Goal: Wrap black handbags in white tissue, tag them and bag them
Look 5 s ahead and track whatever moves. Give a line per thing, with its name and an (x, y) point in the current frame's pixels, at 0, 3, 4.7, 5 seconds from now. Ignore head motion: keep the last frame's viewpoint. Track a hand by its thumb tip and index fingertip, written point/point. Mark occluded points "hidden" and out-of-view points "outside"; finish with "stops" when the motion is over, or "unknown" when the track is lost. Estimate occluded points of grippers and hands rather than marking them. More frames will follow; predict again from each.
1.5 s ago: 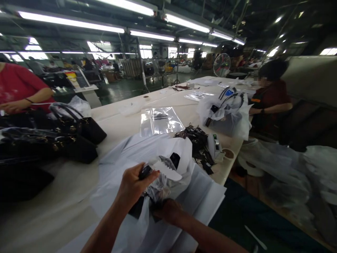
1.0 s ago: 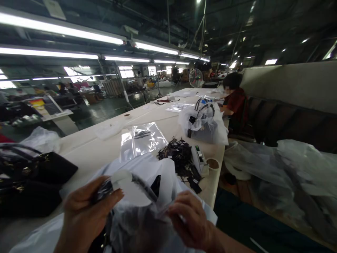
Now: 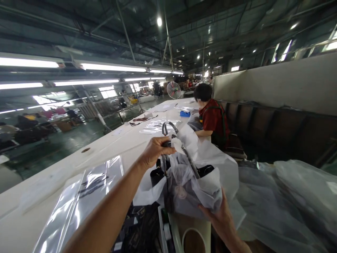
black handbag wrapped in white tissue: (183, 186) (172, 172) stops

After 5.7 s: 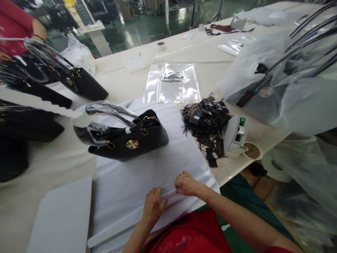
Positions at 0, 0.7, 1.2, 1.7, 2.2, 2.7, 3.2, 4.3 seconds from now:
white tissue sheet: (150, 172) (153, 173) (149, 176) (149, 177) (154, 177) (153, 176) (153, 176) (151, 182)
left hand: (163, 198)/(163, 190) (164, 204)/(164, 206) (165, 206)/(167, 210) (164, 208)/(166, 214) (166, 208)/(167, 211) (167, 214)/(168, 212) (167, 208)/(167, 212) (166, 208)/(166, 208)
right hand: (178, 191)/(177, 189) (178, 201)/(178, 200) (180, 209)/(179, 202) (250, 155)/(249, 149) (213, 172)/(215, 176) (181, 207)/(180, 208) (176, 203)/(180, 207) (172, 210)/(169, 199)

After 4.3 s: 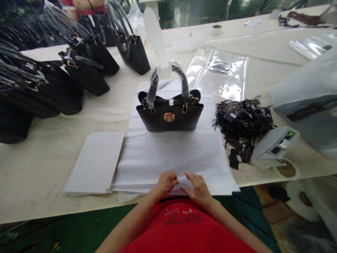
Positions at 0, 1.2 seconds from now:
white tissue sheet: (174, 155) (182, 125)
left hand: (177, 181)/(176, 182) (178, 113)/(174, 117)
right hand: (184, 185)/(184, 175) (184, 163)/(178, 159)

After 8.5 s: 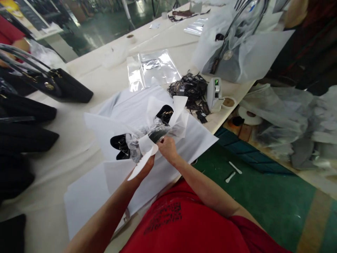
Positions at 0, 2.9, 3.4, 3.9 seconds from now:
black hang tag with string: hidden (208, 92) (212, 121) (206, 164)
right hand: (154, 139)/(155, 143) (211, 99)/(205, 100) (218, 127)/(208, 126) (211, 168)/(202, 165)

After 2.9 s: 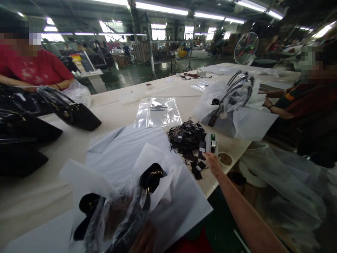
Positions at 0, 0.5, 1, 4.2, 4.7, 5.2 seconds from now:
black handbag with gold emblem: hidden (120, 211) (120, 211) (88, 234) (98, 226) (103, 220)
white tissue sheet: hidden (117, 212) (117, 212) (88, 247) (95, 244) (100, 237)
black hang tag with string: (202, 148) (196, 204) outside hidden hidden outside
right hand: (205, 157)/(200, 156) (202, 219)/(192, 207) outside (96, 218)/(108, 213) unknown

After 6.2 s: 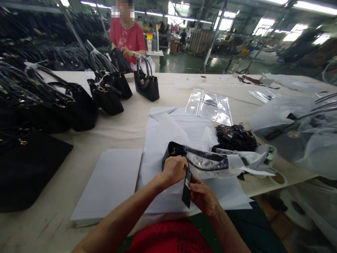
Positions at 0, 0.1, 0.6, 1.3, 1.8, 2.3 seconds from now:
black handbag with gold emblem: (194, 162) (194, 162) (198, 163) (201, 155) (209, 150) (209, 150)
white tissue sheet: (199, 167) (199, 168) (205, 168) (210, 164) (221, 158) (221, 158)
black hang tag with string: (187, 188) (185, 187) (186, 172) (186, 167) (190, 159) (195, 144)
left hand: (183, 165)/(185, 167) (183, 165)/(185, 167) (180, 173)/(180, 175) (188, 157)/(181, 163) (191, 148)/(182, 158) (186, 156)/(183, 155)
right hand: (188, 185)/(184, 178) (186, 187)/(183, 182) (189, 174)/(186, 172) (189, 164)/(189, 161) (189, 160)/(186, 162) (189, 147)/(188, 150)

